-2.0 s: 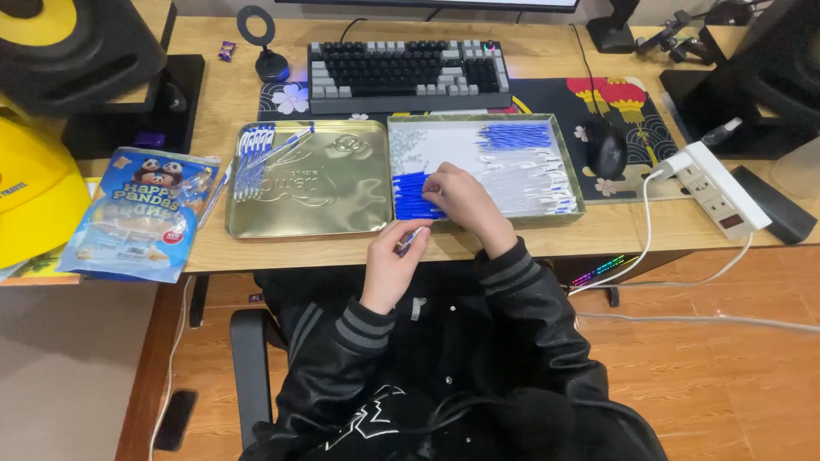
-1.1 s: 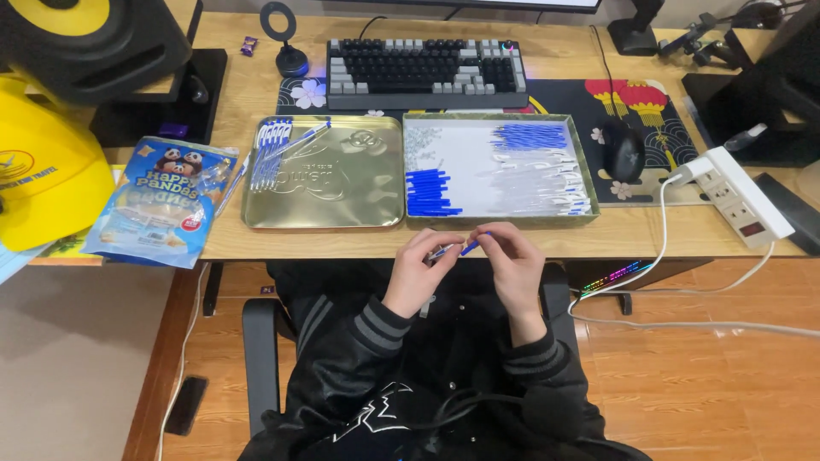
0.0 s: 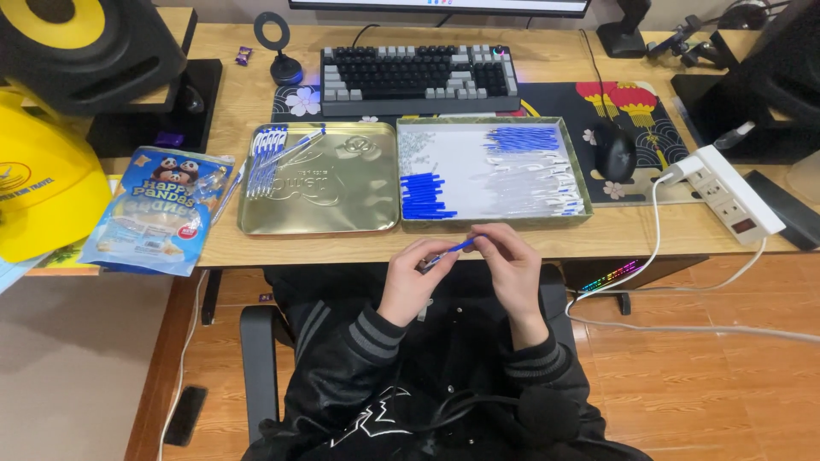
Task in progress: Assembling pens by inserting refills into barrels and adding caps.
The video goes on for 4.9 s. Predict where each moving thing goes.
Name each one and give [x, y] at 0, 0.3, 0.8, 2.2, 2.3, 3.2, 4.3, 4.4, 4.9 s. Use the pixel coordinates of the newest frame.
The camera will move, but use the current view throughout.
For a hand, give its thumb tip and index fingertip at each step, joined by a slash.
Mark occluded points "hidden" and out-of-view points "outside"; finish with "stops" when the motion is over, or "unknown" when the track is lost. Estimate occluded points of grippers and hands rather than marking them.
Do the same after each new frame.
white and clear pen: [437, 257] [436, 258] [439, 255] [431, 254] [430, 254] [430, 245] [422, 236] [390, 212] [290, 149]
left hand: [457, 254]/[456, 243] [457, 255]/[456, 246] [455, 252]/[456, 242] [447, 254]/[448, 238] [448, 254]/[447, 238] [445, 251]/[442, 230] [430, 239]/[432, 225] [403, 215]/[405, 205] [321, 153]/[314, 146]
right hand: [477, 237]/[474, 228] [475, 239]/[471, 223] [470, 240]/[473, 231] [452, 248]/[448, 235] [451, 249]/[445, 234] [461, 240]/[449, 228] [482, 232]/[466, 217] [491, 228]/[472, 219] [485, 226]/[468, 221]

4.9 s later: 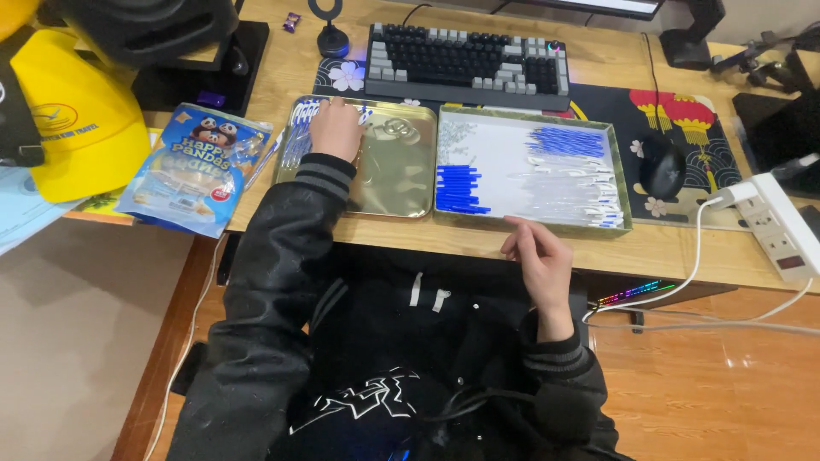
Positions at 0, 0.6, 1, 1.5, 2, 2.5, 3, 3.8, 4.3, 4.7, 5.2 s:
white and clear pen: hidden hidden hidden [560, 176] [482, 197] [414, 208] [411, 225] [435, 236] stops
left hand: [357, 129]/[351, 121] [332, 121]/[332, 115] [391, 146]/[390, 146] [416, 200]/[418, 196] [460, 221]/[470, 203] [424, 216]/[424, 197] [434, 225]/[436, 218] [450, 239]/[454, 220] [447, 236]/[451, 217] stops
right hand: [523, 226]/[505, 218] [554, 196]/[546, 198] [547, 193]/[545, 189] [540, 180]/[543, 178] [494, 191]/[483, 183] [478, 163]/[467, 160] [484, 171]/[491, 168] [454, 234]/[450, 227] [452, 233]/[444, 231] [452, 229]/[444, 227] [451, 227]/[445, 227]

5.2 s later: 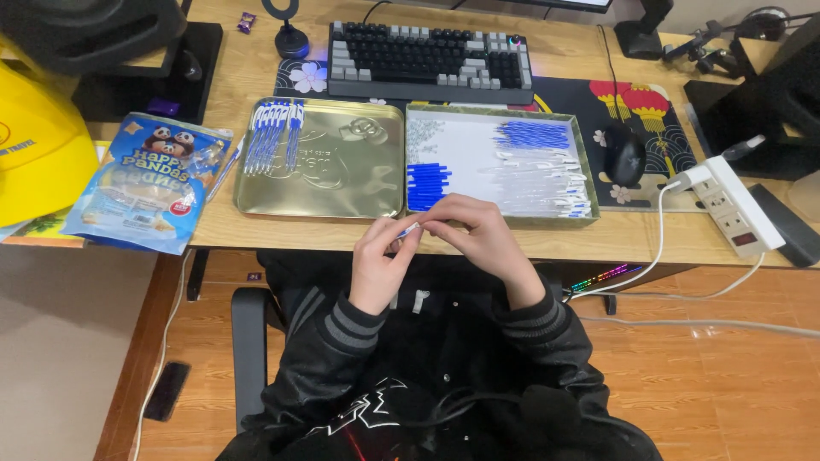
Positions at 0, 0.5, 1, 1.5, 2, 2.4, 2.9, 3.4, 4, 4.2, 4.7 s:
thin blue ink refill: hidden hidden hidden [533, 129] [522, 108] [461, 212] [464, 215] [434, 201] hidden hidden hidden
blue pen grip sleeve: hidden hidden hidden hidden hidden hidden hidden hidden [432, 169] [436, 169] [418, 224]
right hand: [424, 224]/[418, 224] [421, 226]/[411, 225] [499, 141]/[499, 146] [549, 137]/[543, 139] [527, 119]/[529, 113] [458, 214]/[445, 209] [461, 219]/[453, 209] [459, 175]/[454, 168] [446, 169]/[441, 165] [449, 171]/[445, 168] [428, 239]/[416, 225]

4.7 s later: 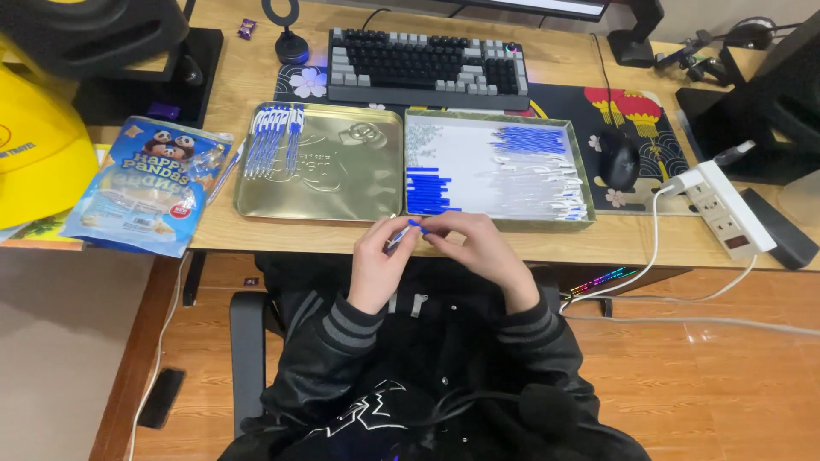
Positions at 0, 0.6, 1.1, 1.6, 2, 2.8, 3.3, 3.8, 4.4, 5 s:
white and clear pen: [398, 237] [409, 244] [413, 246] [410, 244] [414, 242] [421, 233] [441, 243] [354, 182] [292, 127] [286, 129]
blue pen grip sleeve: [418, 225] [445, 229] [441, 228] [436, 227] [432, 229] hidden hidden hidden hidden hidden
left hand: [417, 229]/[419, 219] [427, 239]/[431, 228] [430, 241]/[430, 233] [428, 240]/[429, 228] [429, 241]/[429, 223] [423, 238]/[425, 218] [436, 250]/[444, 239] [356, 189]/[354, 188] [307, 129]/[302, 120] [307, 129]/[296, 112]
right hand: [427, 240]/[416, 226] [438, 233]/[435, 228] [444, 227]/[441, 217] [438, 231]/[440, 210] [439, 223]/[436, 209] [436, 229]/[428, 211] [503, 225]/[492, 182] [512, 226]/[513, 174] [507, 197]/[507, 166] [526, 173]/[537, 137]

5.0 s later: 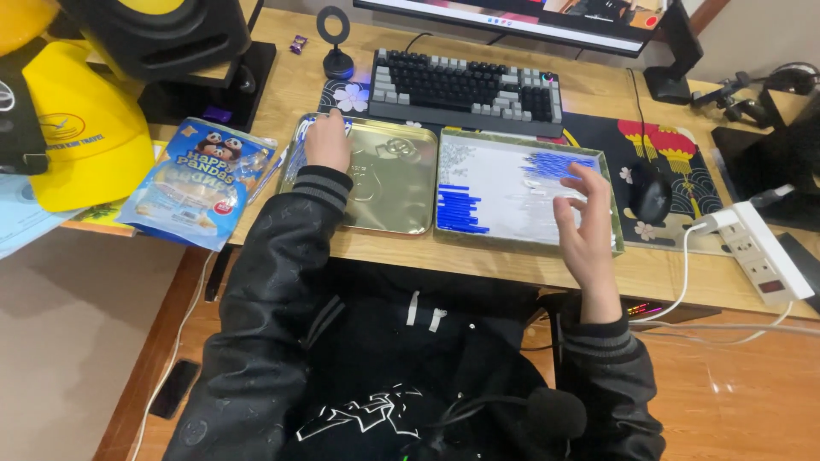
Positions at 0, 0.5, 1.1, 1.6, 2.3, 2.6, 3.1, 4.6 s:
white and clear pen barrel: hidden hidden [568, 194] [565, 195] [458, 220] [426, 201] [431, 212] [452, 235]
left hand: [346, 140]/[337, 124] [409, 209]/[408, 203] [427, 208]/[429, 203] [436, 212]/[439, 208] [424, 219]/[428, 218] [412, 222]/[421, 212] [438, 246]/[440, 225] [450, 244]/[452, 227]
right hand: [560, 198]/[574, 164] [562, 198]/[558, 196] [564, 198]/[563, 193] [561, 197]/[560, 193] [465, 187]/[460, 189] [466, 172]/[462, 171] [479, 160]/[471, 142] [464, 218]/[466, 213]

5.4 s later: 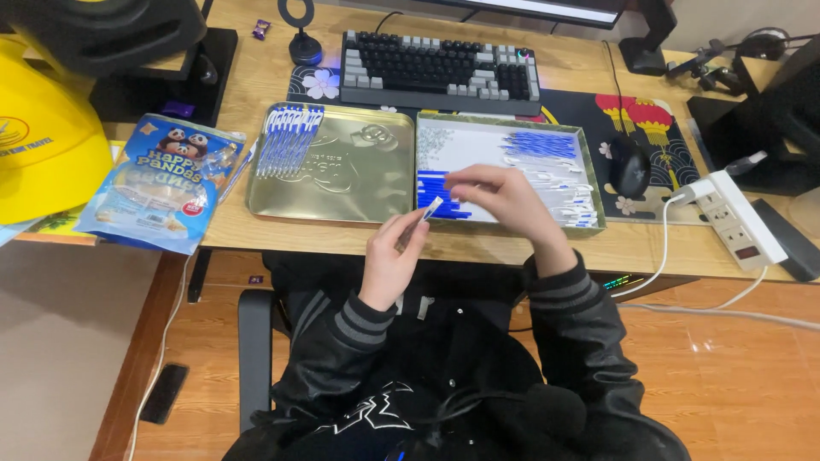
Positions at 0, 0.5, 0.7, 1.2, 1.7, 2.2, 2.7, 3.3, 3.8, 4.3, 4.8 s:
white and clear pen barrel: [427, 215] [415, 209] [409, 209] [415, 212] [423, 212] [421, 220] [404, 233] [390, 230] [396, 234] stops
thin blue ink refill: hidden hidden hidden [539, 138] [526, 130] [492, 171] [450, 187] hidden hidden hidden hidden
left hand: [425, 224]/[428, 210] [415, 217]/[419, 206] [409, 218]/[411, 206] [417, 221]/[419, 209] [427, 221]/[433, 193] [443, 213]/[450, 198] [422, 226]/[426, 217] [406, 221]/[410, 213] [415, 224]/[421, 216] stops
right hand: [450, 192]/[442, 179] [460, 161]/[454, 158] [493, 152]/[491, 153] [550, 143]/[545, 147] [524, 126]/[515, 112] [482, 179]/[478, 163] [436, 196]/[436, 188] [436, 162]/[434, 160] [441, 158]/[442, 163] [439, 160]/[440, 159] [441, 173]/[438, 170]

